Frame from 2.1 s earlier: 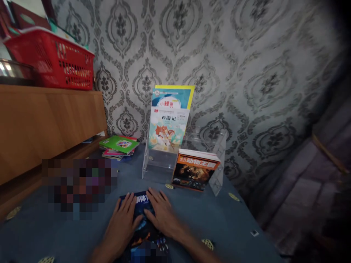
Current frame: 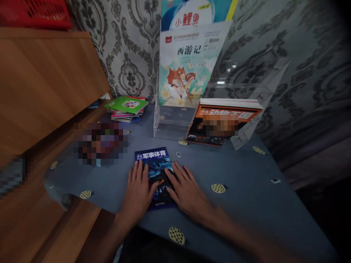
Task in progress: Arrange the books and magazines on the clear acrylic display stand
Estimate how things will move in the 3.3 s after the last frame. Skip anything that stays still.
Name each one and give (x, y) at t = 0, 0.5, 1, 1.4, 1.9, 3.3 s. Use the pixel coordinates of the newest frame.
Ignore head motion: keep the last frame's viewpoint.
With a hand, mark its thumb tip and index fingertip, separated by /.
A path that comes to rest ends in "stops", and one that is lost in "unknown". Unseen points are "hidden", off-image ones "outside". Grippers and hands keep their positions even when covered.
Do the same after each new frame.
dark blue military book: (154, 178) (154, 177) (155, 176) (154, 160) (151, 162) (149, 143)
left hand: (156, 181)/(148, 164) (137, 165)/(132, 156) (142, 169)/(141, 163) (133, 154)/(131, 144) (130, 160)/(128, 149) (134, 145)/(133, 140)
right hand: (166, 187)/(163, 170) (167, 188)/(164, 170) (168, 183)/(169, 162) (172, 165)/(167, 158) (173, 171)/(170, 173) (169, 153)/(167, 155)

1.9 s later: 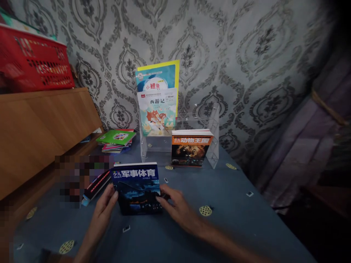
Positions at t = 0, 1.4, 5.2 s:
dark blue military book: (137, 190) (135, 171) (155, 134)
left hand: (118, 190)/(117, 180) (122, 174)/(121, 170) (142, 130)/(142, 125)
right hand: (157, 196)/(155, 199) (152, 179)/(152, 181) (169, 128)/(167, 126)

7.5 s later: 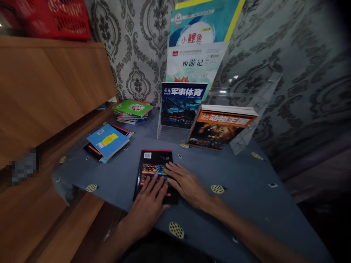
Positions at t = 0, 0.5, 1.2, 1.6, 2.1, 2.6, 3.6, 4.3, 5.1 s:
red and black folk culture book: (156, 176) (157, 177) (157, 176) (156, 168) (171, 173) (165, 180) stops
left hand: (169, 204)/(169, 184) (146, 166)/(146, 155) (152, 161)/(151, 157) (150, 154)/(148, 148) (157, 183)/(172, 183) (159, 170)/(164, 161) (135, 162)/(135, 155) (136, 172)/(127, 163) (144, 159)/(146, 158)
right hand: (167, 179)/(161, 169) (167, 184)/(162, 171) (165, 194)/(163, 171) (167, 201)/(161, 170) (199, 152)/(175, 151) (178, 174)/(170, 168) (175, 177)/(169, 166) (176, 182)/(170, 170) (174, 166)/(169, 154)

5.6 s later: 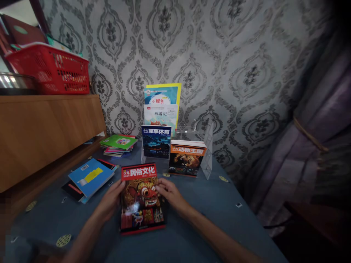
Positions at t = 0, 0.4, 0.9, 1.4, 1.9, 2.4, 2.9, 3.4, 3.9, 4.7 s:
red and black folk culture book: (141, 197) (143, 179) (146, 170) (152, 120) (156, 124) (162, 97) (161, 115) (159, 124) (157, 128) (157, 128)
left hand: (129, 181)/(131, 177) (132, 164)/(133, 162) (134, 154)/(134, 157) (136, 112)/(139, 110) (143, 115)/(145, 115) (146, 85)/(148, 83) (149, 107)/(151, 108) (149, 119)/(151, 118) (147, 132)/(148, 132) (145, 137)/(148, 132)
right hand: (154, 185)/(153, 188) (156, 171)/(155, 171) (159, 163)/(160, 163) (167, 123)/(168, 123) (169, 126)/(171, 126) (176, 103)/(174, 101) (172, 118)/(174, 119) (169, 130)/(172, 129) (169, 143)/(167, 140) (165, 139)/(168, 139)

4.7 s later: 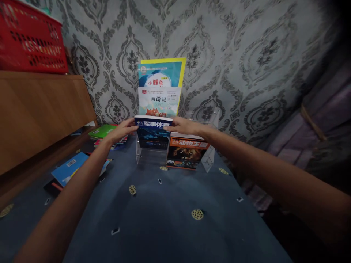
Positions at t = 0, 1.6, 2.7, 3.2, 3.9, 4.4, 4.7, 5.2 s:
light blue book with yellow heart: (72, 169) (72, 169) (72, 169) (72, 169) (79, 172) (113, 203) (115, 207) (120, 209)
left hand: (139, 128)/(143, 122) (142, 134)/(140, 115) (146, 135)/(138, 116) (134, 148)/(125, 130) (87, 184)/(91, 174) (135, 223)/(137, 203) (142, 214)/(139, 195) (113, 184)/(114, 174)
right hand: (163, 130)/(167, 130) (165, 126)/(167, 124) (167, 117)/(169, 114) (160, 124)/(161, 113) (131, 191)/(125, 186) (137, 185)/(132, 185) (141, 195)/(135, 192) (136, 201)/(128, 197)

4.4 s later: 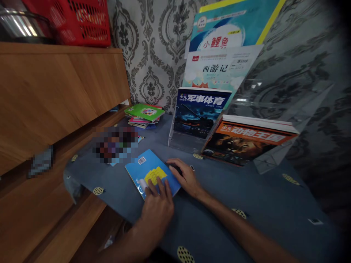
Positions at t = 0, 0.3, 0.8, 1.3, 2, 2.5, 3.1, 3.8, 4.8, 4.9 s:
light blue book with yellow heart: (152, 177) (153, 180) (156, 183) (160, 182) (163, 188) (172, 200) (184, 194) (172, 160) (189, 192) (191, 193)
left hand: (164, 199)/(167, 182) (173, 194)/(170, 176) (145, 160)/(146, 152) (142, 159)/(145, 153) (147, 170)/(148, 159) (157, 205)/(168, 190) (163, 192)/(164, 185) (149, 143)/(160, 145) (170, 165)/(168, 165) (169, 165)/(168, 168)
right hand: (171, 166)/(165, 165) (173, 176)/(167, 172) (167, 181)/(159, 175) (142, 227)/(137, 195) (165, 225)/(157, 189) (175, 246)/(165, 201) (197, 202)/(189, 185) (178, 174)/(173, 169) (192, 176)/(190, 171) (192, 177)/(191, 172)

